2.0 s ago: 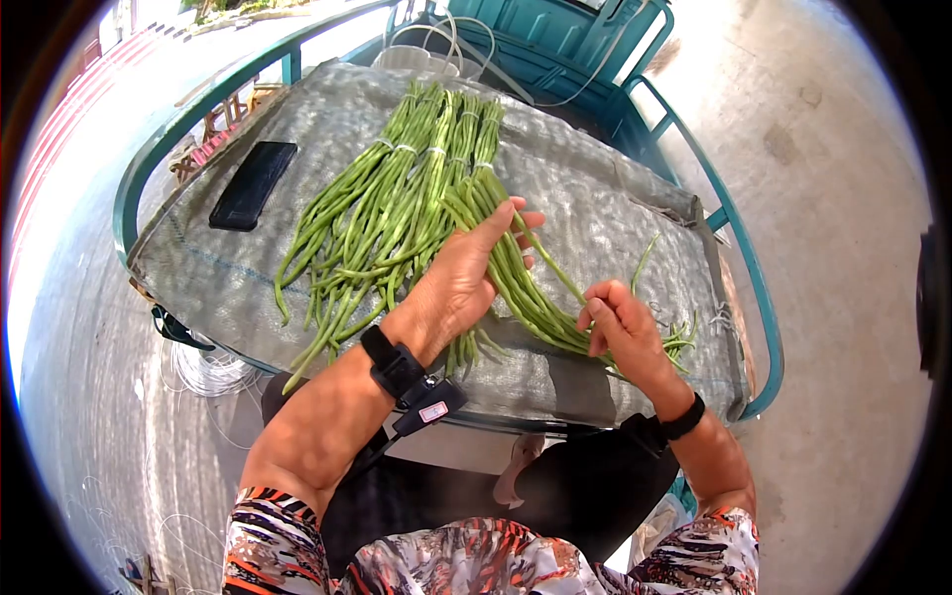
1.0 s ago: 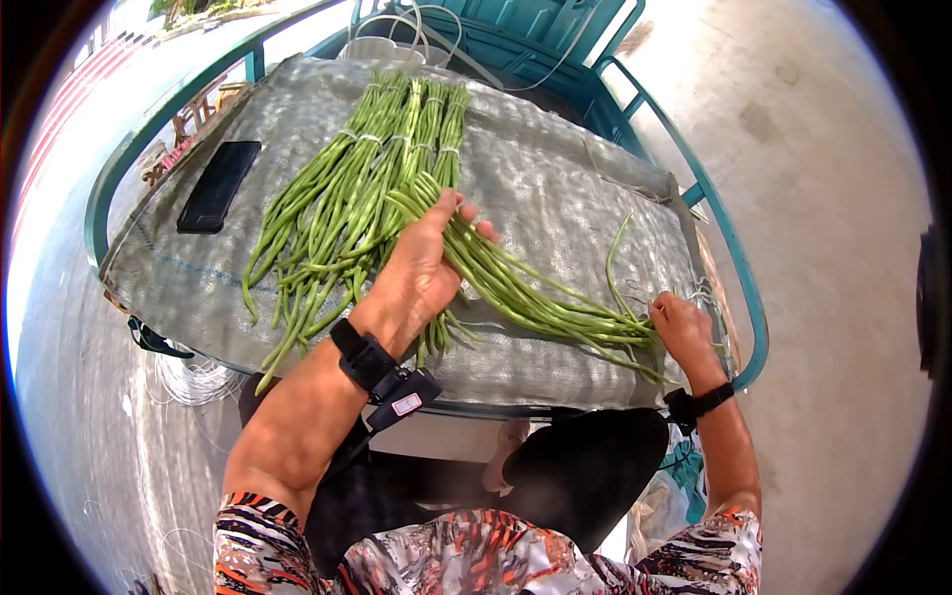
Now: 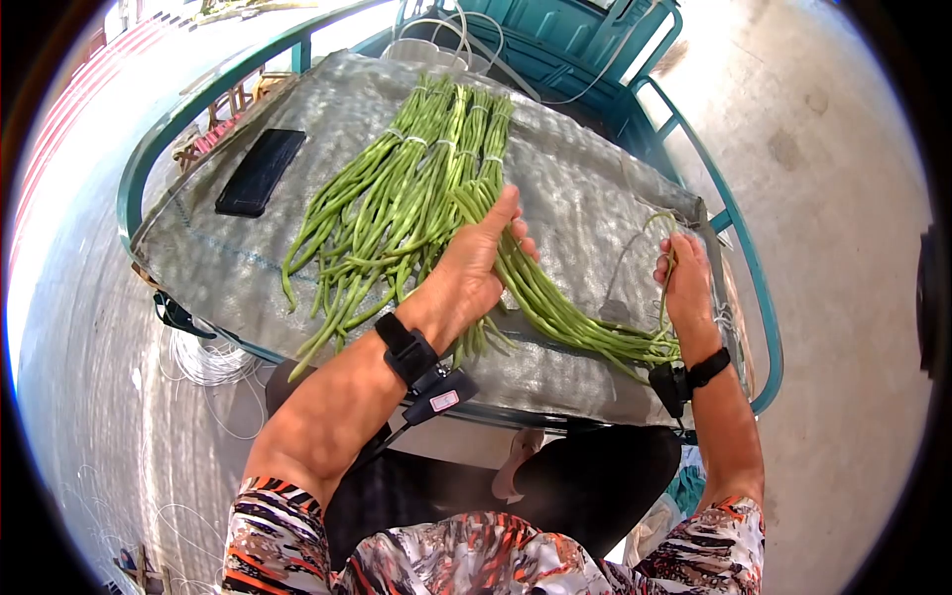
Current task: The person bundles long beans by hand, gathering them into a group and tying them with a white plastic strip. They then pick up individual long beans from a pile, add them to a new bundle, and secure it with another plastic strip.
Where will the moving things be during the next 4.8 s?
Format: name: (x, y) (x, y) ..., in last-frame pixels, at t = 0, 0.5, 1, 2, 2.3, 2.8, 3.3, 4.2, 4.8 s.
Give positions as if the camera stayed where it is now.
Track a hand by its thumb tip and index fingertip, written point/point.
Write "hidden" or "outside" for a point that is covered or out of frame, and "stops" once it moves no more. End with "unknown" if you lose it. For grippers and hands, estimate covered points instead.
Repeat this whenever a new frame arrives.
bunch of long beans: (544, 302) (539, 295) (539, 297) (540, 301) (541, 302) (544, 302) (544, 296) (554, 284) (563, 301)
single long bean: (669, 265) (531, 235) (538, 256) hidden hidden hidden hidden hidden hidden
left hand: (512, 187)/(515, 212) (522, 193)/(520, 213) (528, 194)/(521, 216) (526, 202)/(522, 215) (518, 196)/(519, 214) (500, 185)/(509, 215) (506, 181)/(505, 212) (574, 234)/(575, 244) (563, 218)/(563, 249)
right hand: (675, 235)/(671, 237) (567, 301)/(571, 295) (591, 335)/(597, 327) (610, 365)/(616, 360) (609, 356)/(610, 355) (611, 345)/(611, 348) (570, 308)/(593, 253) (540, 302)/(536, 252) (553, 331)/(563, 296)

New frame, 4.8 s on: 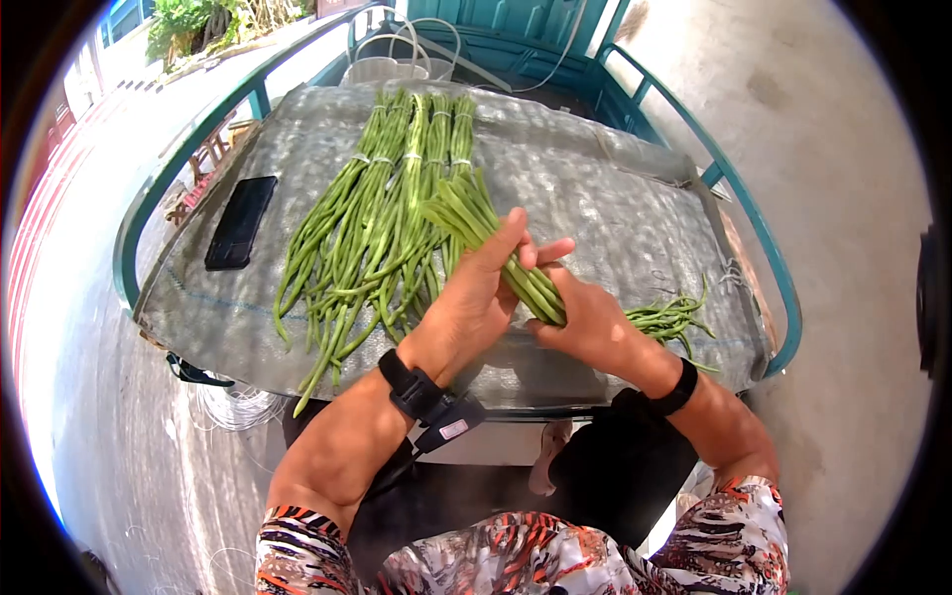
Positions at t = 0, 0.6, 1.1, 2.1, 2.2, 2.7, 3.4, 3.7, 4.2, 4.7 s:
bunch of long beans: (538, 295) (570, 308) (586, 322) (559, 325) (557, 326) (548, 324) (546, 323) (547, 323) (464, 211) (538, 325)
white plastic strip: hidden hidden (726, 269) (628, 245) (588, 246) (525, 230) (530, 236) (527, 210) (385, 254) (494, 266)
left hand: (516, 212)/(524, 243) (499, 219)/(501, 247) (508, 226)/(508, 253) (535, 240)/(533, 227) (536, 244)/(533, 227) (527, 239)/(534, 262) (535, 249)/(539, 259) (536, 252)/(541, 258) (518, 245)/(528, 260) (557, 257)/(552, 280)
right hand: (538, 325)/(543, 288) (710, 324)/(711, 318) (738, 289)/(735, 269) (636, 223)/(618, 225) (589, 232)/(569, 235) (552, 232)/(528, 238) (544, 245)/(541, 217) (540, 204)/(536, 195) (449, 290)/(417, 270) (491, 188)/(456, 209)

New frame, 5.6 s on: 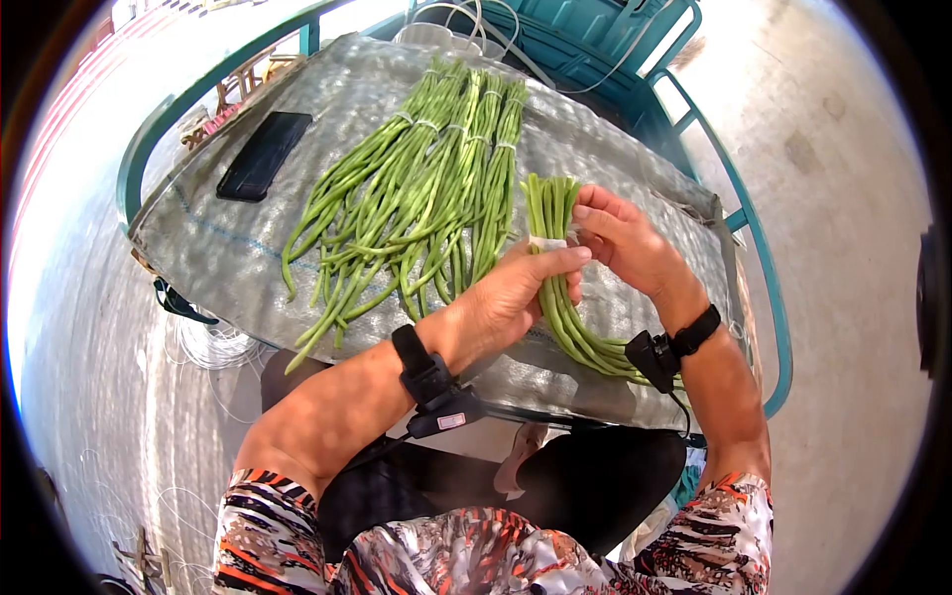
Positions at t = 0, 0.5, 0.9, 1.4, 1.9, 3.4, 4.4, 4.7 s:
bunch of long beans: (568, 327) (565, 322) (561, 318) (556, 315) (558, 318) (551, 315) stops
white plastic strip: (549, 244) (537, 240) (526, 239) (523, 241) (521, 242) (527, 245) (533, 261) (537, 263)
left hand: (585, 249)/(578, 254) (565, 235)/(570, 249) (556, 232)/(553, 229) (549, 234)/(554, 245) (523, 259)/(508, 192) (516, 248)/(523, 238) (516, 250)/(513, 241) (519, 249)/(540, 244)
right hand: (584, 207)/(566, 206) (564, 249)/(558, 233) (548, 245)/(541, 244) (543, 241)/(540, 252) (540, 242)/(539, 251) (545, 242)/(543, 262) (553, 250)/(551, 244) (530, 233)/(518, 224)

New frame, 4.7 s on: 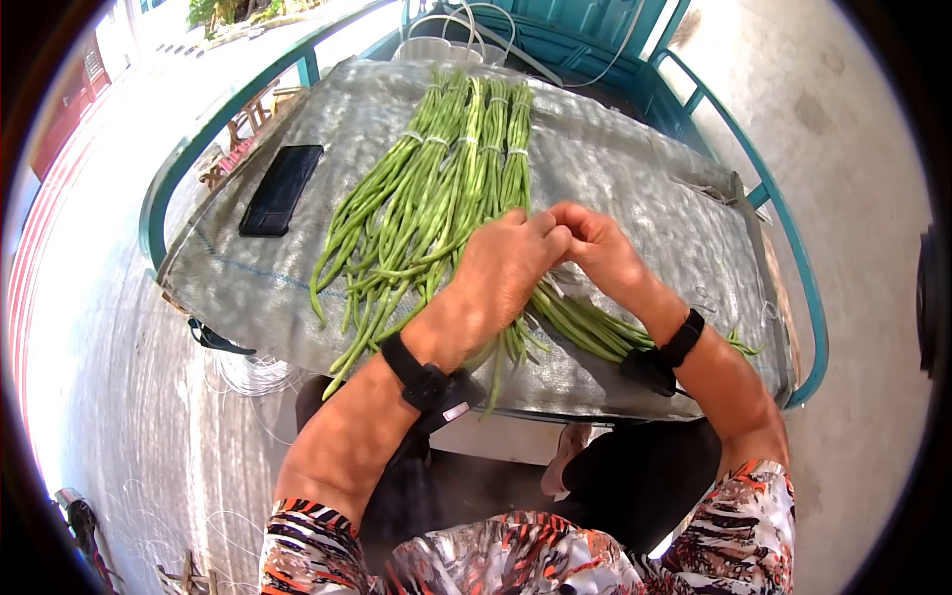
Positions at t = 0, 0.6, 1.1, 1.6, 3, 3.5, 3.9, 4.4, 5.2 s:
bunch of long beans: (577, 320) (577, 320) (577, 320) (577, 320) (577, 320) (616, 331) (620, 336) (612, 338) (606, 289)
white plastic strip: (556, 268) (555, 273) (538, 248) (540, 259) (536, 248) (548, 243) (545, 245) (525, 255) (519, 202)
white plastic strip: (771, 311) (771, 311) (771, 311) (771, 311) (771, 311) (771, 311) (760, 308) (756, 306) (689, 298)
left hand: (537, 256)/(556, 250) (541, 254)/(552, 243) (523, 248)/(536, 236) (518, 247)/(528, 240) (523, 268)/(511, 271) (549, 283)/(533, 279) (541, 301)/(562, 265) (555, 320)/(595, 299) (559, 279)/(590, 250)
right hand: (547, 238)/(535, 230) (541, 244)/(531, 239) (540, 235)/(539, 214) (543, 238)/(545, 228) (546, 227)/(548, 233) (615, 273)/(615, 265) (755, 315)/(762, 306) (757, 306)/(754, 301) (627, 337)/(639, 315)

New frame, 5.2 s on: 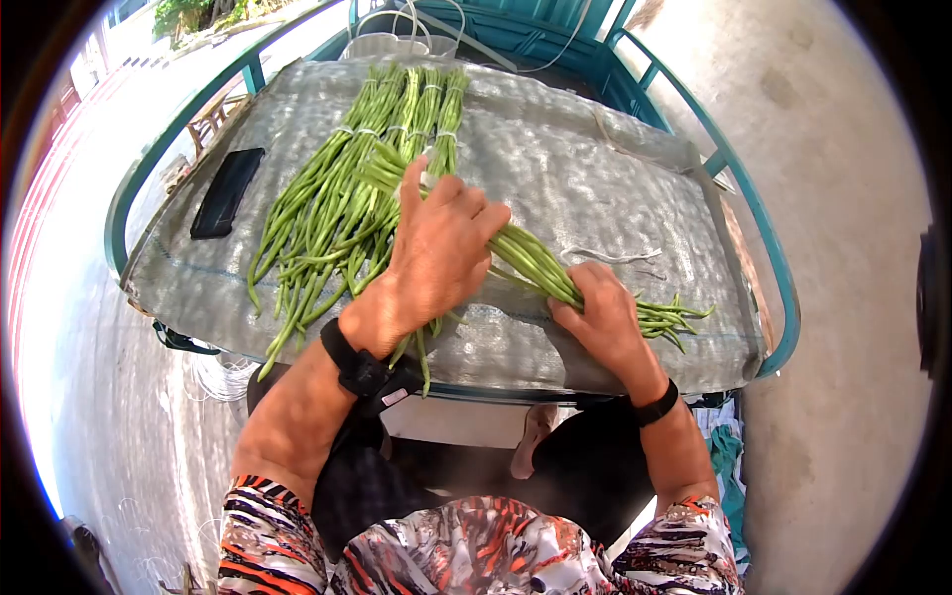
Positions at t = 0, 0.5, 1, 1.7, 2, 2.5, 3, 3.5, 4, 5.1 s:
bunch of long beans: (528, 257) (525, 238) (515, 264) (521, 266) (520, 279) (528, 300) stops
white plastic strip: (610, 257) (620, 253) (595, 261) (558, 277) (546, 268) (573, 279) (548, 293) (562, 283) (516, 287) (550, 296)
left hand: (471, 250)/(498, 217) (510, 243)/(522, 258) (527, 251)/(528, 245) (553, 288)/(544, 279) (526, 325)/(509, 313) (543, 331)/(520, 328) (536, 314)/(523, 309) (532, 307)/(513, 307) (519, 308)/(506, 307) (518, 303)/(507, 299)
right hand: (556, 306)/(568, 283) (550, 278)/(554, 273) (578, 264)/(569, 281) (582, 253)/(559, 248) (590, 251)/(569, 238) (594, 262)/(581, 246) (563, 311)/(560, 285) (558, 283)/(546, 276) (553, 330)/(545, 323) (539, 280)/(537, 273)

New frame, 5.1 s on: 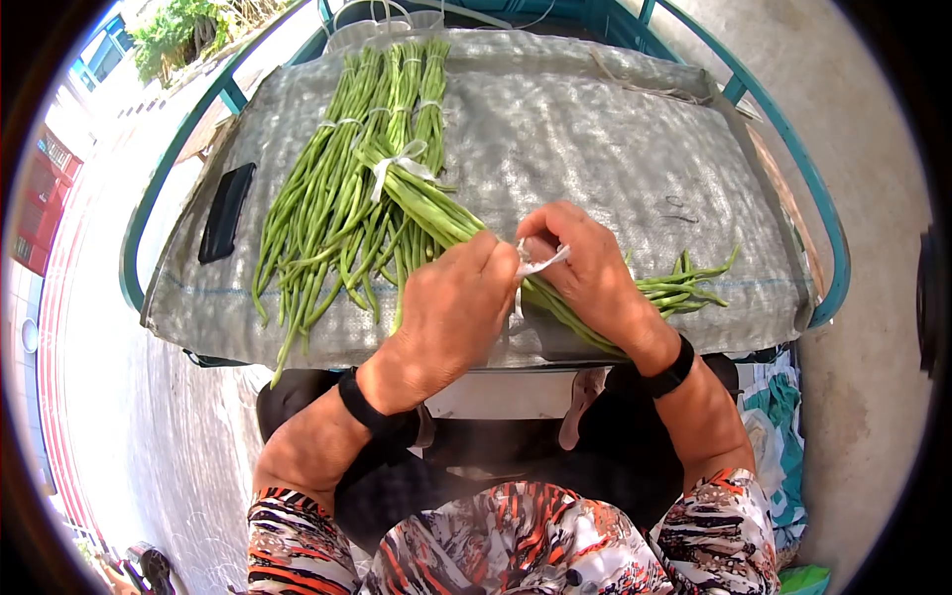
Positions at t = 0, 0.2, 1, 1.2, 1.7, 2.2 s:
bunch of long beans: (535, 286) (535, 286) (495, 252) (509, 242) (490, 233) (483, 243)
white plastic strip: (533, 265) (539, 280) (522, 271) (528, 259) (518, 250) (517, 256)
left hand: (516, 273)/(500, 271) (522, 299)/(518, 296) (480, 292)/(489, 273) (505, 276)/(495, 275) (500, 229)/(529, 227) (501, 239)/(519, 232)
right hand: (536, 244)/(535, 235) (543, 234)/(541, 227) (522, 289)/(525, 223) (537, 270)/(541, 223) (559, 275)/(532, 247) (534, 257)/(533, 248)

